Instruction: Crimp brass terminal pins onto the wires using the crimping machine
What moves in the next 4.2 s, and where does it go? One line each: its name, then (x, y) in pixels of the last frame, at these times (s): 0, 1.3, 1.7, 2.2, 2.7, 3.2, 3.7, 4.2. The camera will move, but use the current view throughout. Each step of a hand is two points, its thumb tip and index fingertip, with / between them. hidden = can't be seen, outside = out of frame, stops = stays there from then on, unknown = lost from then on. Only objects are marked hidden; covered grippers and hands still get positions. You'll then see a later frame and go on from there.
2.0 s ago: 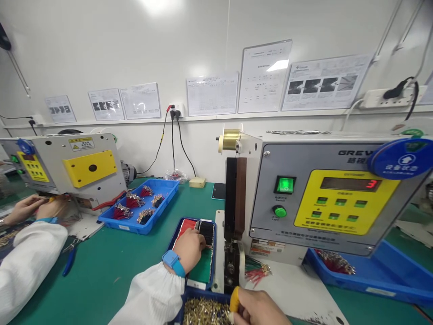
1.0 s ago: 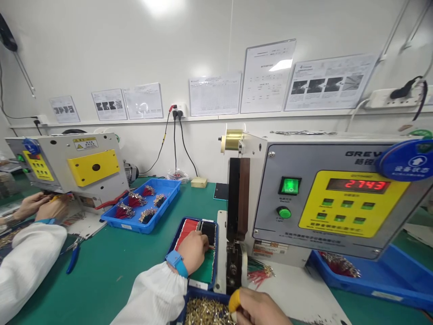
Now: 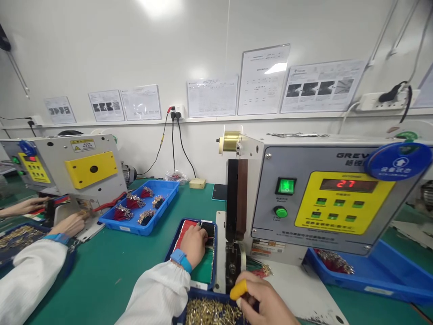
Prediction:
short black wire: (208, 238) (226, 241) (226, 242) (226, 243) (227, 242) (227, 241) (228, 242) (230, 240)
left hand: (204, 237)/(206, 241) (217, 241)/(226, 243) (218, 241)/(226, 243) (219, 242)/(226, 244) (219, 242)/(227, 244) (217, 241)/(225, 244) (218, 240)/(224, 242) (208, 228)/(214, 230)
right hand: (240, 299)/(236, 305) (237, 241)/(240, 253) stops

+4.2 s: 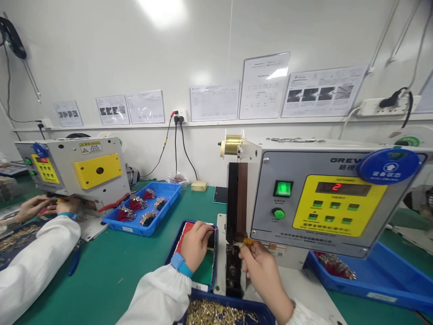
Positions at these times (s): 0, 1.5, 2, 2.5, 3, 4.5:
short green wire: hidden hidden hidden hidden (209, 252) (224, 241)
left hand: (210, 230)/(215, 231) (196, 242)/(202, 243) (185, 236)/(188, 238) (185, 237)/(189, 240) (204, 250)/(207, 253) (217, 241)/(223, 243)

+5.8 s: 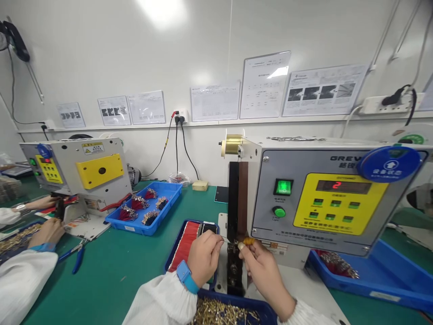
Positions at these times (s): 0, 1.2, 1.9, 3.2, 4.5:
left hand: (220, 241)/(224, 244) (221, 242)/(225, 245) (188, 231)/(191, 231) (215, 237)/(217, 242) (219, 242)/(220, 247)

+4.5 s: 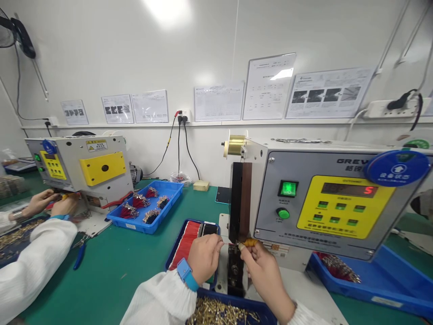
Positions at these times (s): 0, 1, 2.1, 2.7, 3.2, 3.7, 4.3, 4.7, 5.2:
right hand: (241, 243)/(243, 252) (279, 262)/(279, 266) (275, 282)/(281, 282) (277, 271)/(276, 271) (270, 259)/(270, 265) (284, 294)/(280, 289) (283, 297)/(277, 291) (270, 257)/(271, 262) (266, 253)/(268, 265)

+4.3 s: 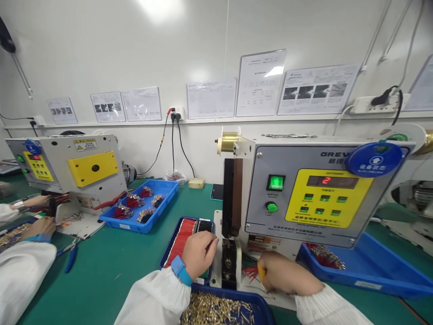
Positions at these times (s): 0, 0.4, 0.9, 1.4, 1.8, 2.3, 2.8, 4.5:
brass terminal pin: hidden hidden hidden hidden hidden (225, 278) (238, 255) (233, 244)
left hand: (215, 238)/(217, 244) (215, 238)/(217, 244) (216, 238)/(217, 243) (216, 237)/(217, 244) (210, 233)/(212, 238) (181, 230)/(184, 234) (187, 226)/(189, 230) (200, 248)/(205, 250)
right hand: (274, 287)/(268, 282) (262, 250)/(263, 255) (258, 247)/(260, 258) (236, 324)/(231, 322) (228, 317)/(230, 316) (224, 280)/(228, 279) (238, 255)/(238, 252) (231, 241)/(239, 253)

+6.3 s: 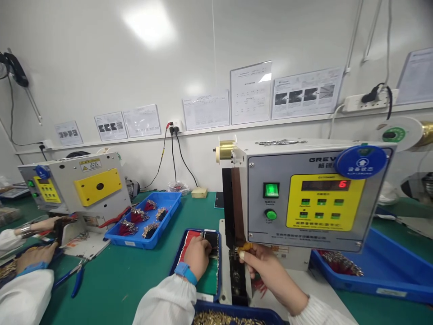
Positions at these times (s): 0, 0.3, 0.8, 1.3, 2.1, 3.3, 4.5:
short black wire: (212, 249) (213, 244) (227, 248) stops
left hand: (206, 249)/(211, 253) (208, 243)/(212, 249) (218, 248)/(225, 249) (218, 249)/(227, 251) (217, 248)/(227, 248) (219, 250)/(228, 252) (220, 250)/(226, 251)

